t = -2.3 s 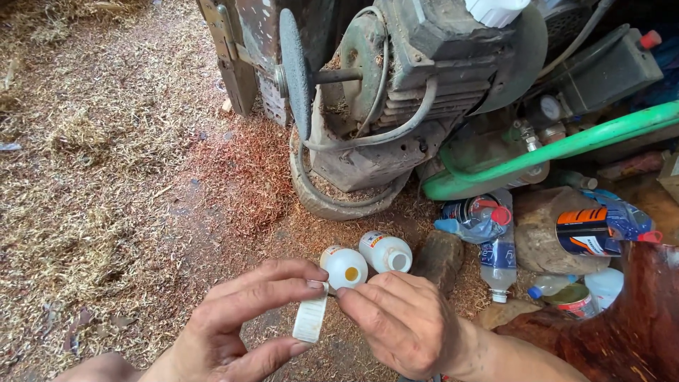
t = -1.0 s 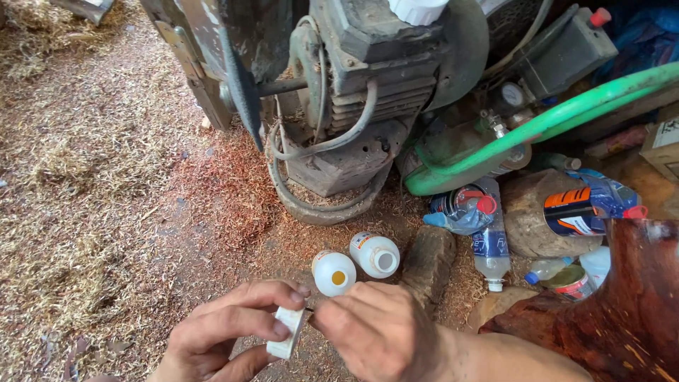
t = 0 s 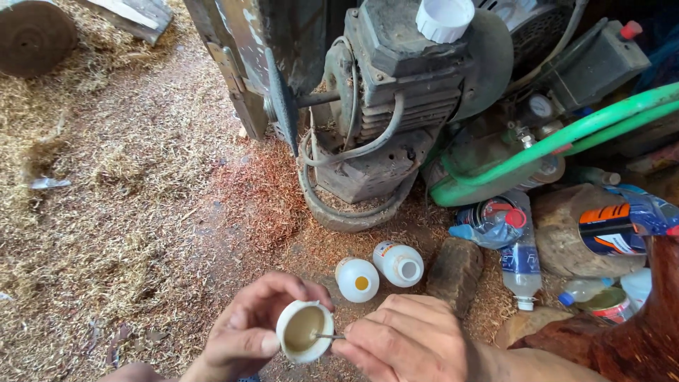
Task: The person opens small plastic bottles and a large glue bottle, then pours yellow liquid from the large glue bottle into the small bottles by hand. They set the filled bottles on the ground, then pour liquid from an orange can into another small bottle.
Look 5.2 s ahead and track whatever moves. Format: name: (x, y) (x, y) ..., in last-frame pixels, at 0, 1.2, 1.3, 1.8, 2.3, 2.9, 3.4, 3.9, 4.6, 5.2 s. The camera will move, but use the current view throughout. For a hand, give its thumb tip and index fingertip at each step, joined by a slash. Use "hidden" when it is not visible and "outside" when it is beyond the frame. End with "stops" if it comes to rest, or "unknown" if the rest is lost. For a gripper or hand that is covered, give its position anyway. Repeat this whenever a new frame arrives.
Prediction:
white ribbed bottle cap with yellowish inside: (304, 330) (327, 309) (329, 310) (326, 309) (322, 308) (320, 311) (326, 307) (325, 303) (328, 313) (318, 305)
thin metal nail: (329, 336) (343, 297) (339, 293) (336, 292) (332, 295) (333, 295) (337, 304) hidden hidden hidden
left hand: (282, 344)/(303, 298) (307, 287)/(334, 289) (309, 287)/(335, 291) (307, 285)/(333, 290) (304, 285)/(328, 289) (309, 295)/(328, 291) (317, 299)/(331, 285) (314, 294)/(328, 284) (316, 329)/(326, 297) (314, 335)/(322, 305)
right hand: (337, 346)/(352, 332) (358, 312)/(355, 300) (349, 304)/(354, 295) (347, 302)/(350, 291) (344, 305)/(345, 298) (342, 305)/(342, 295) (349, 312)/(354, 311) (349, 306)/(350, 293) (350, 309)/(357, 314) (368, 298)/(373, 301)

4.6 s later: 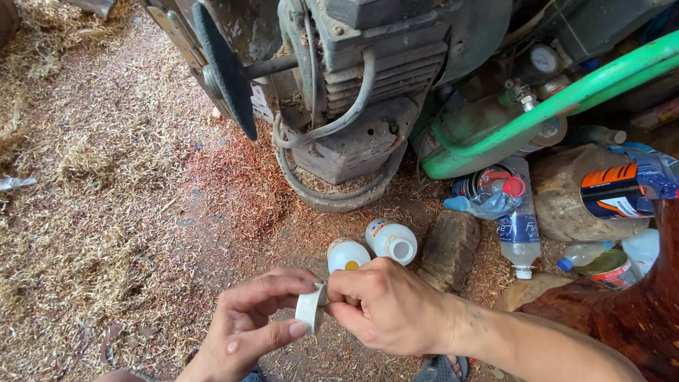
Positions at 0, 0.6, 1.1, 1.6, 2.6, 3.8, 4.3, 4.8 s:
white ribbed bottle cap with yellowish inside: (311, 309) (298, 302) (278, 265) (281, 270) (279, 348) (290, 323) (293, 328) (298, 330)
left hand: (297, 327)/(308, 291) (296, 334)/(302, 304) (281, 293)/(279, 256) (282, 299)/(282, 260) (254, 377)/(286, 331) (279, 358)/(292, 304) (283, 364)/(295, 314) (289, 363)/(297, 323)
right hand: (332, 305)/(341, 309) (352, 291)/(358, 294) (386, 158)/(385, 152) (383, 156)/(386, 150) (369, 270)/(368, 263) (332, 318)/(319, 311) (335, 319)/(324, 313) (342, 332)/(346, 335)

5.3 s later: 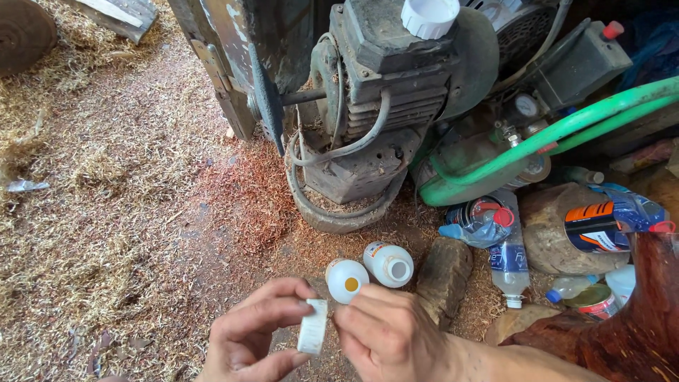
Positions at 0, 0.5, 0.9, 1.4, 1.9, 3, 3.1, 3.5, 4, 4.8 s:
white ribbed bottle cap with yellowish inside: (312, 326) (312, 326) (316, 329) (302, 291) (295, 257) hidden hidden hidden (376, 25) (376, 25)
thin metal nail: hidden hidden hidden hidden hidden hidden hidden hidden (449, 300) (379, 297)
empty translucent white plastic bottle: (388, 263) (388, 263) (388, 263) (388, 263) (388, 263) (388, 263) (388, 263) (434, 250) (396, 301) (278, 279)
left hand: (305, 361)/(313, 316) (300, 357)/(312, 308) (305, 362)/(318, 316) (295, 305)/(298, 269) (301, 279)/(299, 237) (409, 327)/(379, 281) (409, 294)/(373, 260) (440, 271)/(420, 224) (408, 350)/(387, 261) (325, 304)/(336, 260)
right hand: (348, 329)/(347, 328) (345, 338)/(343, 329) (345, 338)/(343, 335) (390, 343)/(387, 336) (426, 275)/(424, 275) (469, 220)/(466, 221) (447, 220)/(440, 224) (457, 242)/(451, 245) (463, 305)/(469, 300) (394, 304)/(393, 298)

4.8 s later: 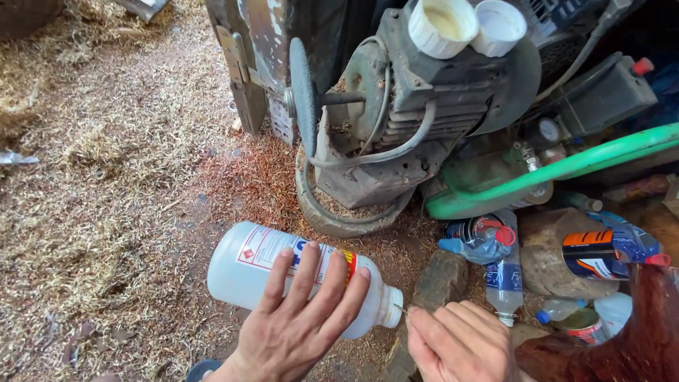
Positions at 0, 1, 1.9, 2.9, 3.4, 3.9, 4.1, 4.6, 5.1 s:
thin metal nail: (401, 309) (396, 316) hidden hidden hidden hidden (420, 267) (398, 298) (369, 338)
empty translucent white plastic bottle: (299, 280) (296, 300) (282, 284) (289, 292) (297, 290) (298, 304) (325, 331) (326, 334) (303, 318)
left hand: (345, 310)/(363, 267) (328, 309)/(340, 253) (330, 292)/(339, 241) (340, 305)/(346, 254) (346, 320)/(362, 272) (323, 337)/(332, 253) (299, 372)/(345, 285) (284, 365)/(336, 295) (272, 359)/(326, 289)
right hand: (415, 317)/(417, 311) (405, 328)/(411, 320) (382, 324)/(384, 328) (390, 311)/(393, 314) (392, 290)/(399, 297) (389, 330)/(389, 330) (436, 277)/(429, 272) (389, 274)/(390, 279) (389, 343)/(393, 335)

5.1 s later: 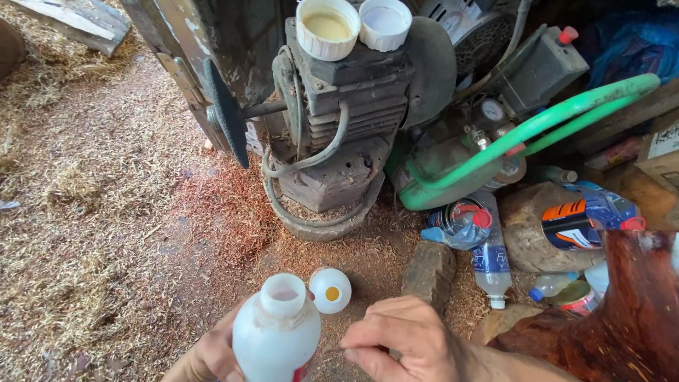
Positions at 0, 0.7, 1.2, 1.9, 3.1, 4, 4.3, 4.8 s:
thin metal nail: (333, 349) (342, 328) (347, 315) (391, 220) hidden hidden hidden hidden
empty translucent white plastic bottle: (276, 334) (304, 344) (291, 317) (278, 307) (443, 265) (399, 257) (288, 305) (268, 320)
labelled plastic bottle of yellow glue: (329, 290) (329, 290) (329, 290) (329, 290) (329, 290) (250, 253) outside (26, 216)
left hand: (245, 379)/(302, 301) (280, 368)/(311, 301) (303, 357)/(303, 270) (298, 338)/(290, 251) (347, 308)/(358, 312) (164, 266)/(211, 225) outside outside/(50, 125)
right hand: (354, 352)/(356, 344) (352, 321)/(350, 319) (364, 321)/(364, 314) (400, 229)/(404, 224) (441, 303)/(433, 255) (390, 301)/(410, 214) (297, 358)/(295, 239) (272, 347)/(277, 269)

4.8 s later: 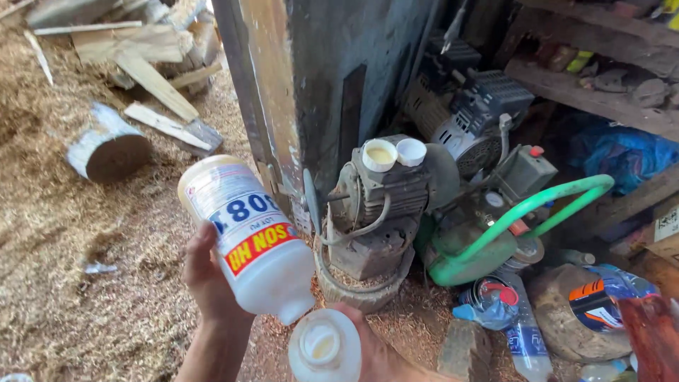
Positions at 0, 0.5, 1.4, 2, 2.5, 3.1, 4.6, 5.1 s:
empty translucent white plastic bottle: (325, 350) (334, 335) (332, 336) (335, 345) (338, 349) (335, 342) (345, 326) (341, 334)
labelled plastic bottle of yellow glue: (246, 236) (272, 231) (268, 229) (267, 236) (263, 242) (258, 235) (272, 241) (261, 235)
left hand: (207, 228)/(241, 200) (259, 239)/(269, 197) (258, 241)/(267, 202) (274, 251)/(260, 202) (274, 273)/(257, 206) (260, 241)/(250, 205) (259, 238)/(266, 211) (268, 252)/(245, 211)
right hand: (325, 377)/(334, 308) (332, 370)/(340, 289) (331, 374)/(341, 294) (331, 381)/(342, 296) outside/(341, 299) outside/(342, 299) (339, 369)/(352, 289) (338, 374)/(347, 296)

